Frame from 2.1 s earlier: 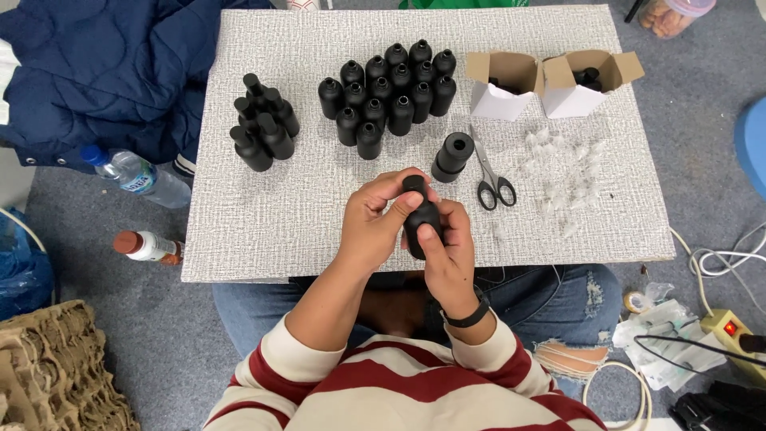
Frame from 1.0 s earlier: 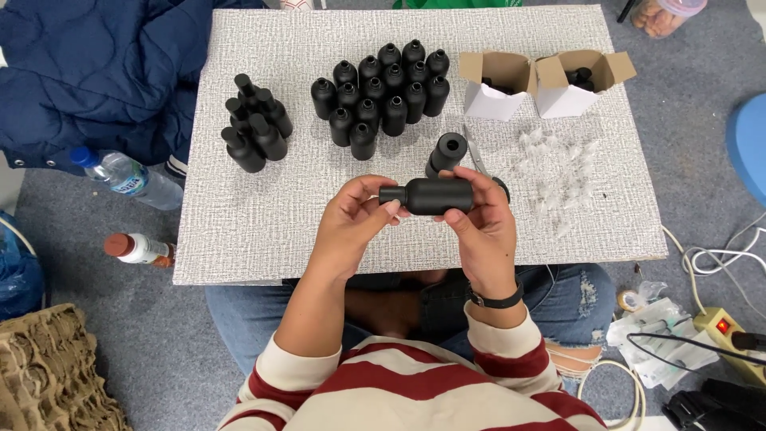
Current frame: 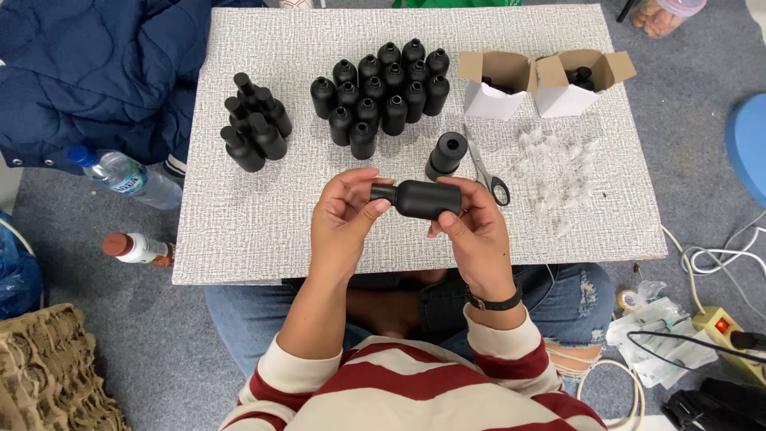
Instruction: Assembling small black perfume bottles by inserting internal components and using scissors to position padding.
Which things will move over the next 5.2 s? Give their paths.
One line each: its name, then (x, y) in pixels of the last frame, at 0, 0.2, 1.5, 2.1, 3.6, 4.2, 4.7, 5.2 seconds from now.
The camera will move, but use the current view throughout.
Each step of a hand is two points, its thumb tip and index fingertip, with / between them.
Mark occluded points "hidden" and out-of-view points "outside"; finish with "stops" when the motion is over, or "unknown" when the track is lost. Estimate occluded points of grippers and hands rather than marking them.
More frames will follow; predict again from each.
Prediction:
black capped perfume bottle: (418, 199) (416, 196) (395, 200) (355, 188) (262, 156) (263, 154) (270, 158) (270, 158)
left hand: (389, 201)/(375, 174) (383, 194)/(372, 174) (385, 197)/(385, 178) (370, 194)/(345, 174) (278, 174)/(268, 184) (278, 169)/(271, 182) (263, 174)/(277, 200) (354, 210)/(344, 197)
right hand: (442, 212)/(443, 177) (438, 217)/(445, 179) (408, 232)/(420, 204) (385, 226)/(386, 203) (380, 224)/(379, 218) (380, 224)/(380, 219) (382, 223)/(380, 219) (393, 227)/(383, 226)

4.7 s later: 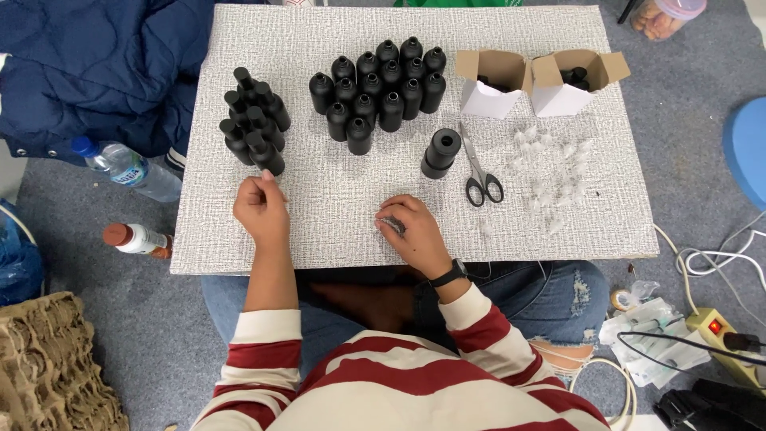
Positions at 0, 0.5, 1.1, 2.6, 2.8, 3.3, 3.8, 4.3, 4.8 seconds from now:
small white spray pump with thin clear tube: hidden (490, 232) (490, 232) (490, 232) (490, 232) (515, 206) (537, 201) (435, 212) (393, 193)
left hand: (261, 171)/(276, 197) (352, 209)/(342, 196) (377, 221)/(352, 185) (466, 267)/(489, 232) (466, 268)/(492, 229) (473, 271)/(483, 223) (480, 272)/(484, 225) (438, 212)/(434, 205) (396, 195)/(396, 191)
right hand: (379, 222)/(377, 218) (390, 226)/(380, 225) (564, 179)/(565, 168) (482, 247)/(508, 214) (490, 239)/(498, 219) (516, 211)/(519, 208) (539, 206)/(537, 206) (447, 232)/(445, 226) (443, 236)/(430, 224)

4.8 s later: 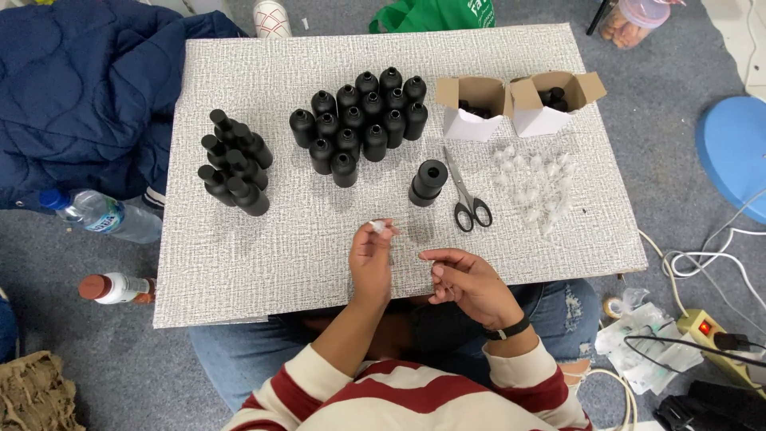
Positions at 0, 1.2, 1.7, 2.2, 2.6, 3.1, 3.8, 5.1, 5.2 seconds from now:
small white spray pump with thin clear tube: (384, 229) (367, 231) (384, 252) (393, 255) (392, 258) (392, 259) (384, 266) (396, 272) (388, 266)
left hand: (388, 230)/(387, 226) (359, 238)/(362, 230) (376, 253)/(386, 250) (380, 259)/(389, 260) (381, 260)/(387, 259) (380, 262)/(387, 259) (382, 259)/(380, 255) (393, 272)/(395, 266) (385, 267)/(389, 261)
right hand: (437, 269)/(424, 256) (388, 234)/(380, 225) (401, 244)/(393, 246) (409, 248)/(407, 252) (405, 257)/(405, 256) (405, 262)/(403, 260) (401, 267)/(396, 266) (413, 246)/(413, 238) (460, 211)/(459, 206)

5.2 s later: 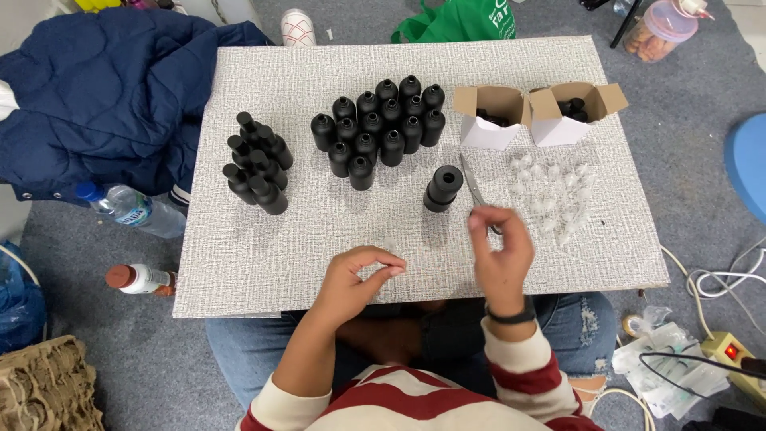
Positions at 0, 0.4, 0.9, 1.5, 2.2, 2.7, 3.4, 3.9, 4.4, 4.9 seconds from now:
black-handled scissors: (479, 201) (480, 207) (481, 210) (506, 190) (529, 170) (521, 197) (515, 200) (520, 202) (517, 206) (529, 191)
small white spray pump with thin clear tube: (402, 269) (384, 258) (366, 252) (340, 235) (401, 188) (459, 213) (464, 227) (465, 234) (463, 237) (439, 218)
left hand: (398, 270)/(402, 265) (375, 256)/(381, 247) (345, 240)/(353, 238) (325, 225)/(335, 218) (401, 196)/(404, 174) (463, 222)/(460, 208) (463, 235)/(470, 227) (463, 240)/(468, 231) (461, 246)/(466, 240) (439, 228)/(441, 221)
right hand: (474, 216)/(474, 211) (476, 224)/(490, 213) (482, 230)/(497, 228) (506, 215)/(505, 214) (477, 209)/(475, 186) (472, 223)/(472, 206) (472, 218)/(477, 217) (473, 222)/(477, 224) (472, 224)/(477, 225) (486, 212)/(485, 204)

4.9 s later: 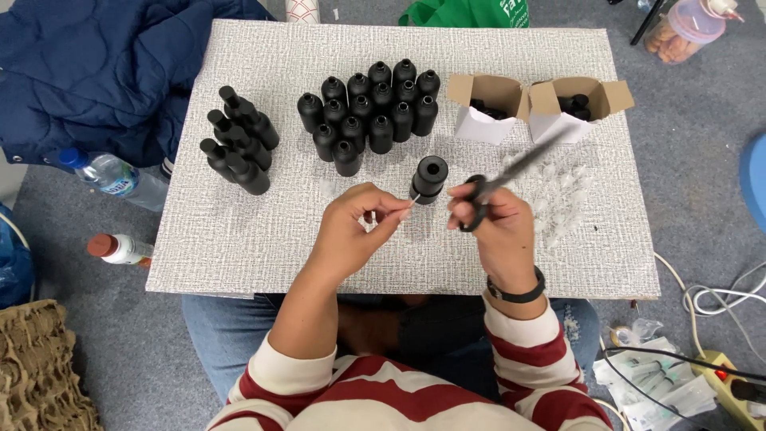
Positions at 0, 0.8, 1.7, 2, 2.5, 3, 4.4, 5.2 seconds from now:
black-handled scissors: (494, 184) (460, 201) (471, 184) (472, 187) (424, 212) (417, 216) stops
small white spray pump with thin clear tube: (407, 206) (418, 229) (368, 183) (374, 181) (384, 182) (392, 185) (398, 188) (399, 190)
left hand: (406, 216)/(408, 209) (412, 238)/(414, 233) (365, 189)/(367, 173) (376, 190)/(370, 174) (387, 193)/(380, 173) (395, 198)/(386, 175) (401, 201)/(398, 188) (401, 207)/(398, 192)
right hand: (455, 204)/(457, 196) (424, 220)/(431, 218) (441, 202)/(436, 185) (438, 210)/(435, 187) (403, 246)/(405, 223) (396, 254)/(411, 240) (394, 251)/(412, 243) (391, 258)/(409, 242)

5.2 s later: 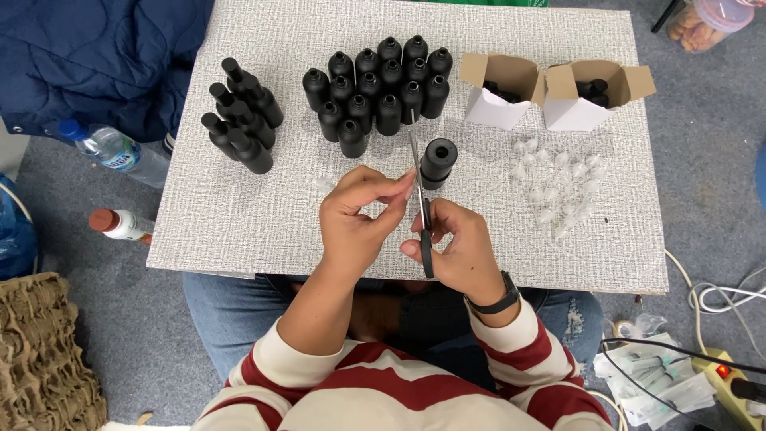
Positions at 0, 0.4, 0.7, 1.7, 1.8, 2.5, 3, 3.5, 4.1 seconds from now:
black-handled scissors: (423, 202) (422, 203) (420, 202) (420, 195) (432, 184) (518, 179) (519, 175) (519, 177) (522, 170)
small white spray pump with thin clear tube: (409, 177) (409, 179) (408, 179) (411, 172) (423, 163) (505, 154) (504, 157) (501, 160) (446, 155)
left hand: (411, 195)/(409, 179) (410, 196)/(411, 182) (409, 195)/(408, 182) (411, 186)/(411, 174) (419, 178)/(422, 165) (505, 165)/(506, 148) (507, 166)/(507, 148) (504, 166)/(505, 148) (442, 157)/(446, 141)
right hand: (398, 247)/(417, 232) (398, 248)/(416, 233) (398, 245)/(415, 235) (400, 231)/(419, 236) (408, 219)/(426, 228) (500, 203)/(522, 236) (507, 197)/(525, 230) (506, 197)/(527, 232) (515, 200)/(515, 209)

